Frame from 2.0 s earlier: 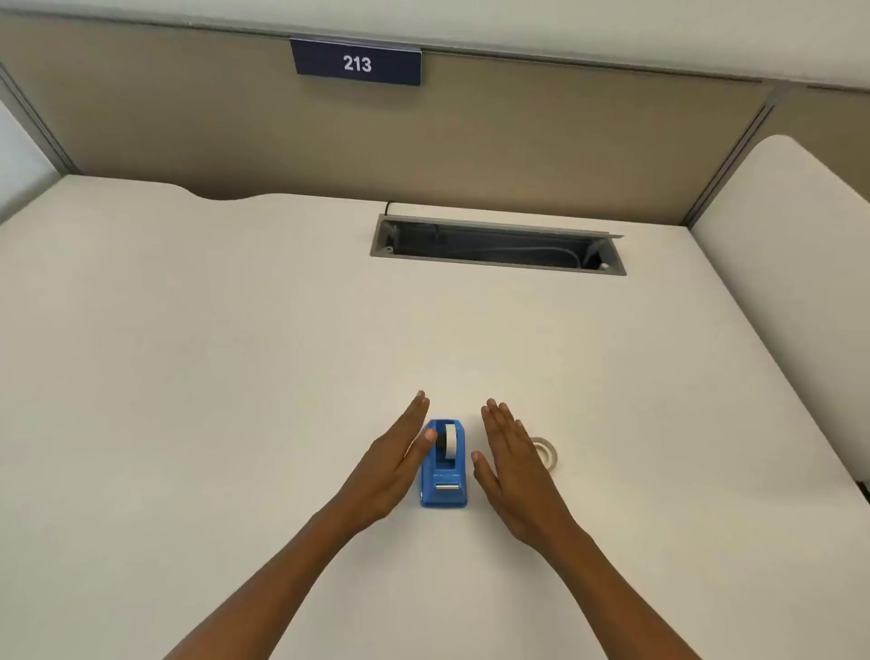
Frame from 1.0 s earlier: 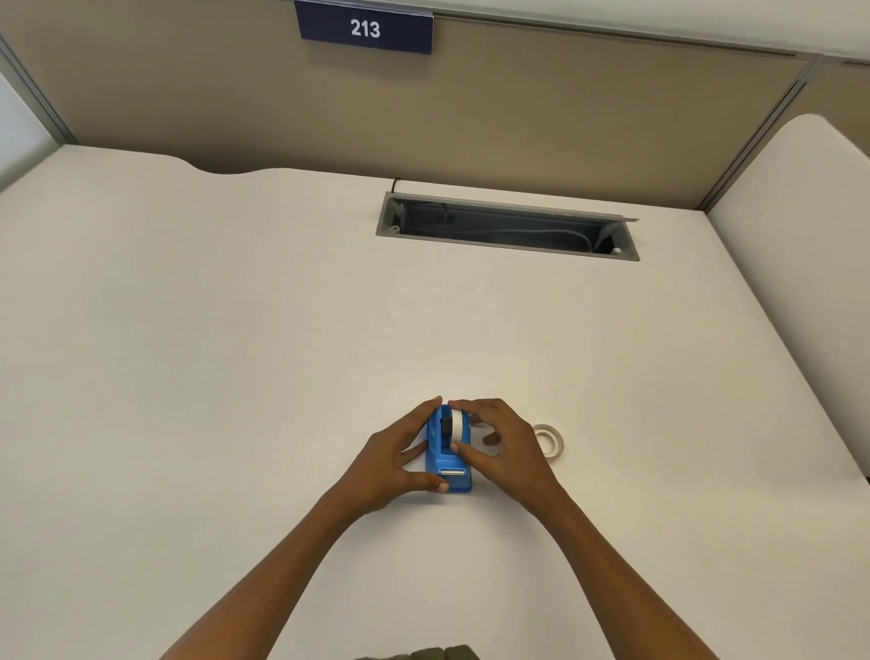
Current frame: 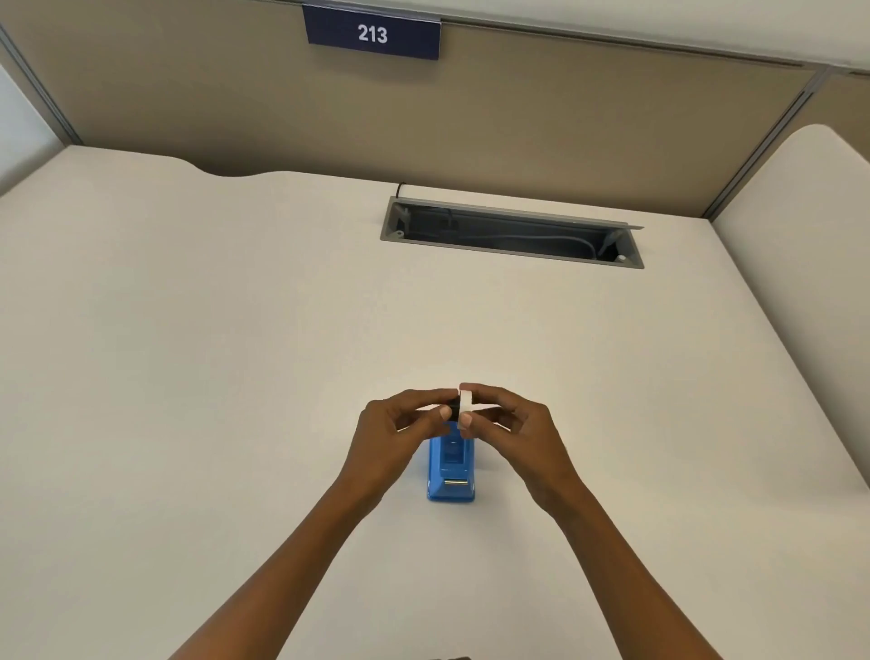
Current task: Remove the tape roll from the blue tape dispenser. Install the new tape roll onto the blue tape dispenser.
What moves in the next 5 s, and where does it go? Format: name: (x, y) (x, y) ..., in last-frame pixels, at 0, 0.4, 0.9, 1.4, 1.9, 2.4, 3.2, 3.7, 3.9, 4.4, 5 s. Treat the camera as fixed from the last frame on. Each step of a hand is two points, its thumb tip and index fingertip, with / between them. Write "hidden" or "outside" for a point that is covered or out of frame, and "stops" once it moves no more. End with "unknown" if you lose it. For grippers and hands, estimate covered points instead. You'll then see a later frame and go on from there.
small white tape roll: (465, 404) (466, 420) (477, 405) (496, 385) (473, 374) stops
clear beige tape roll: (553, 451) (553, 451) (553, 451) (553, 451) (553, 451) (553, 451) (550, 450) (548, 449) (548, 452) (544, 438) (484, 389)
black tape spindle: (455, 407) (457, 421) (450, 412) (438, 412) (436, 410) (434, 407) (432, 404) (444, 411) (446, 412) (450, 412) (472, 395)
left hand: (447, 408)/(457, 388) (455, 417)/(461, 408) (440, 408)/(449, 406) (428, 410)/(433, 403) (425, 410)/(430, 402) (424, 406)/(429, 399) (423, 405)/(427, 397) (436, 413)/(438, 401) (437, 414)/(439, 402) (442, 414)/(444, 402) (463, 400)/(466, 380)
right hand: (461, 416)/(460, 389) (464, 426)/(459, 407) (472, 429)/(482, 385) (486, 400)/(499, 370) (468, 393)/(477, 361) (470, 393)/(474, 360) (483, 391)/(495, 360) (538, 460)/(546, 428) (533, 476)/(541, 435) (533, 457)/(552, 413) (484, 410)/(494, 363)

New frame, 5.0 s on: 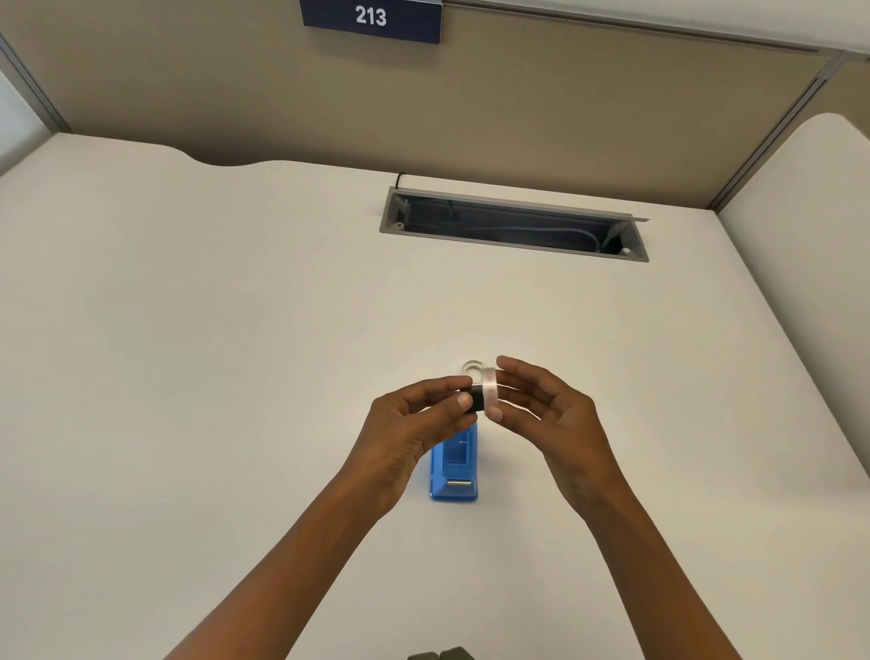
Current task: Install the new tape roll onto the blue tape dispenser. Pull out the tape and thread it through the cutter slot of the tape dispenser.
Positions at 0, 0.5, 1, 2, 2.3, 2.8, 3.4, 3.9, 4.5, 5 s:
clear beige tape roll: (489, 389) (483, 393) (472, 389) (460, 428) (458, 428) (456, 429) stops
black tape spindle: (477, 397) (474, 397) (481, 385) (454, 426) (452, 426) stops
left hand: (468, 402)/(471, 381) (467, 400)/(473, 379) (468, 389)/(468, 368) (453, 432)/(423, 383) (451, 431)/(425, 389) (445, 437)/(444, 401) (464, 442)/(460, 403) (461, 444)/(451, 391) (459, 438)/(458, 408) (457, 444)/(453, 398)
right hand: (489, 412)/(499, 363) (486, 416)/(486, 372) (472, 409)/(473, 356) (459, 443)/(461, 402) (457, 441)/(462, 398) (455, 440)/(459, 400) (471, 431)/(457, 411) (482, 431)/(455, 406) (481, 437)/(464, 417) (477, 443)/(460, 410)

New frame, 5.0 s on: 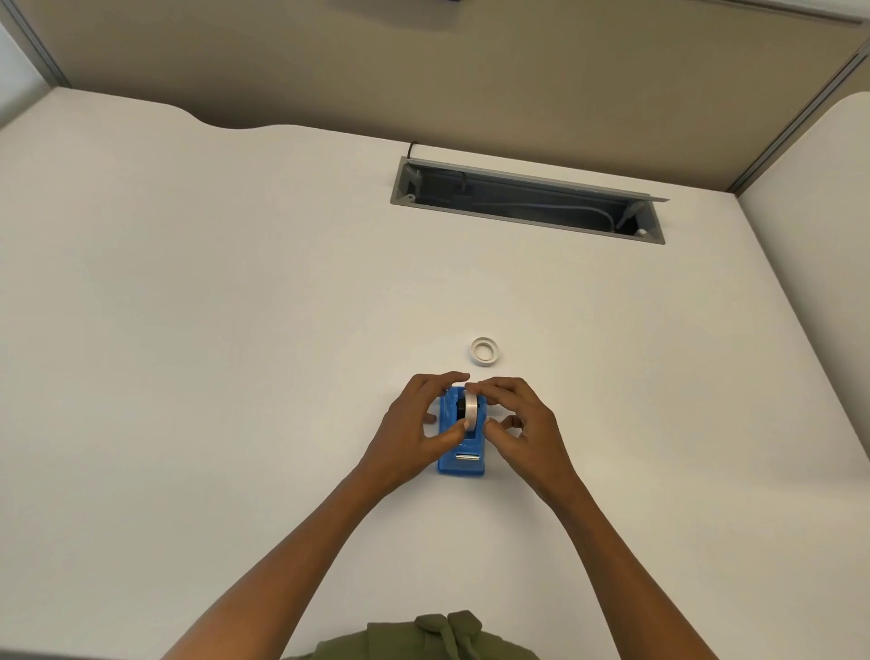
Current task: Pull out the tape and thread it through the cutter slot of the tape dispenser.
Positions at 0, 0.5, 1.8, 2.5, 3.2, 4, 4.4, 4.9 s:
right hand: (485, 419)/(470, 385) (465, 416)/(467, 384) (487, 404)/(475, 388) (468, 415)/(470, 385) (471, 397)/(470, 384) (471, 408)/(471, 384) (470, 392)/(468, 385) (468, 408)/(466, 385)

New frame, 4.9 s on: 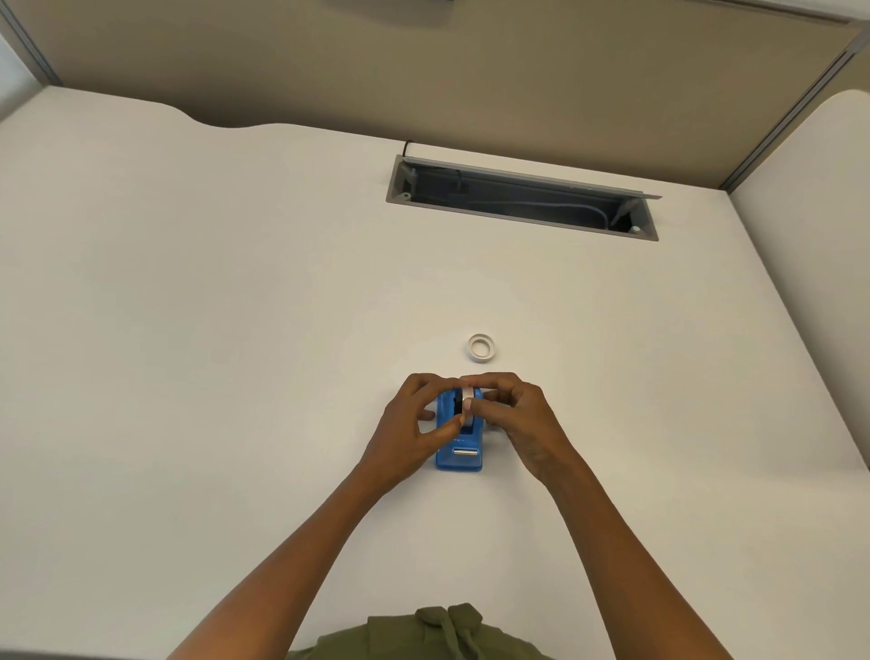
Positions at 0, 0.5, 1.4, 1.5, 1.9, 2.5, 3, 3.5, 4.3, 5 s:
right hand: (465, 403)/(463, 381) (465, 385)/(464, 381) (468, 407)/(466, 388) (468, 405)/(465, 389) (469, 393)/(466, 387) (486, 390)/(475, 379) (490, 410)/(472, 386) (489, 413)/(472, 386) (464, 412)/(468, 385) (475, 389)/(475, 377)

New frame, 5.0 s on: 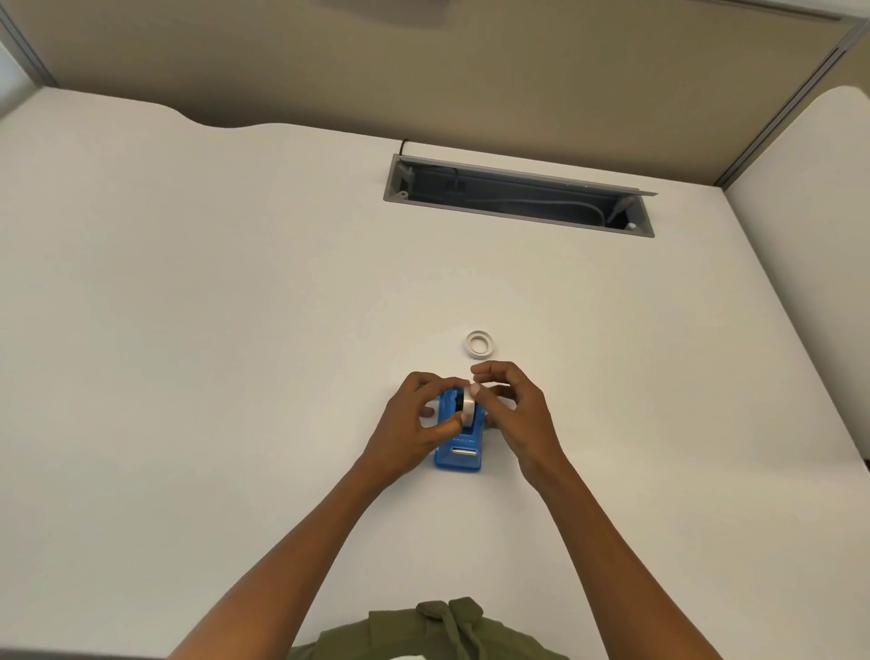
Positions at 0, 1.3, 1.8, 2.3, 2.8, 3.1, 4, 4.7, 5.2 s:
right hand: (474, 385)/(473, 372) (468, 404)/(465, 381) (469, 388)/(466, 380) (472, 391)/(473, 383) (470, 397)/(472, 389) (469, 408)/(473, 398) (470, 418)/(472, 398) (473, 384)/(471, 385) (475, 400)/(473, 393)

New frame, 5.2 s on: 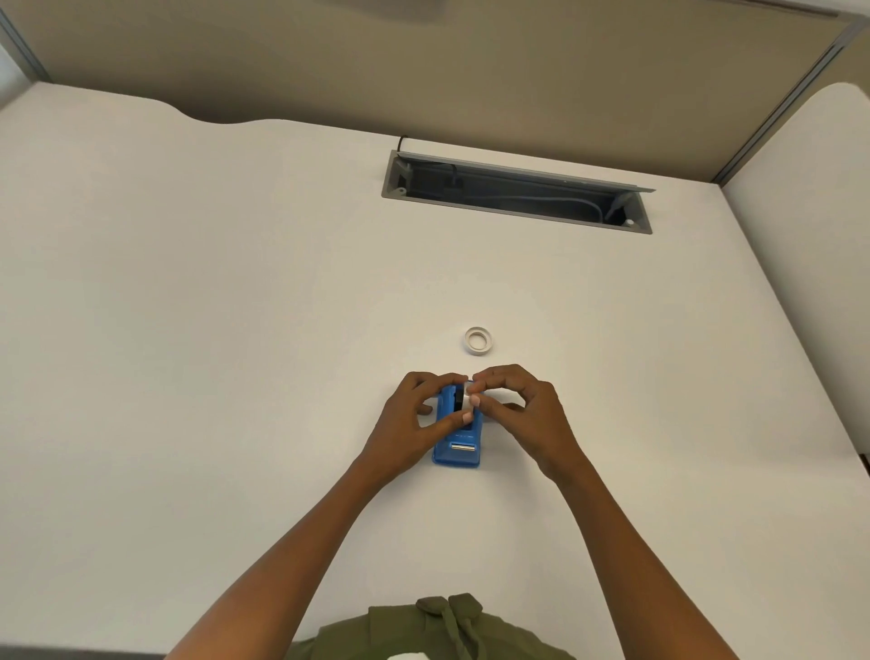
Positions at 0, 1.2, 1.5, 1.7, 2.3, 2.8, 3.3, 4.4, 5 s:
right hand: (474, 396)/(472, 389) (476, 386)/(472, 370) (475, 403)/(465, 379) (466, 404)/(464, 377) (464, 393)/(468, 380) (473, 378)/(471, 375) (484, 404)/(467, 380) (472, 381)/(471, 375) (471, 399)/(471, 384)

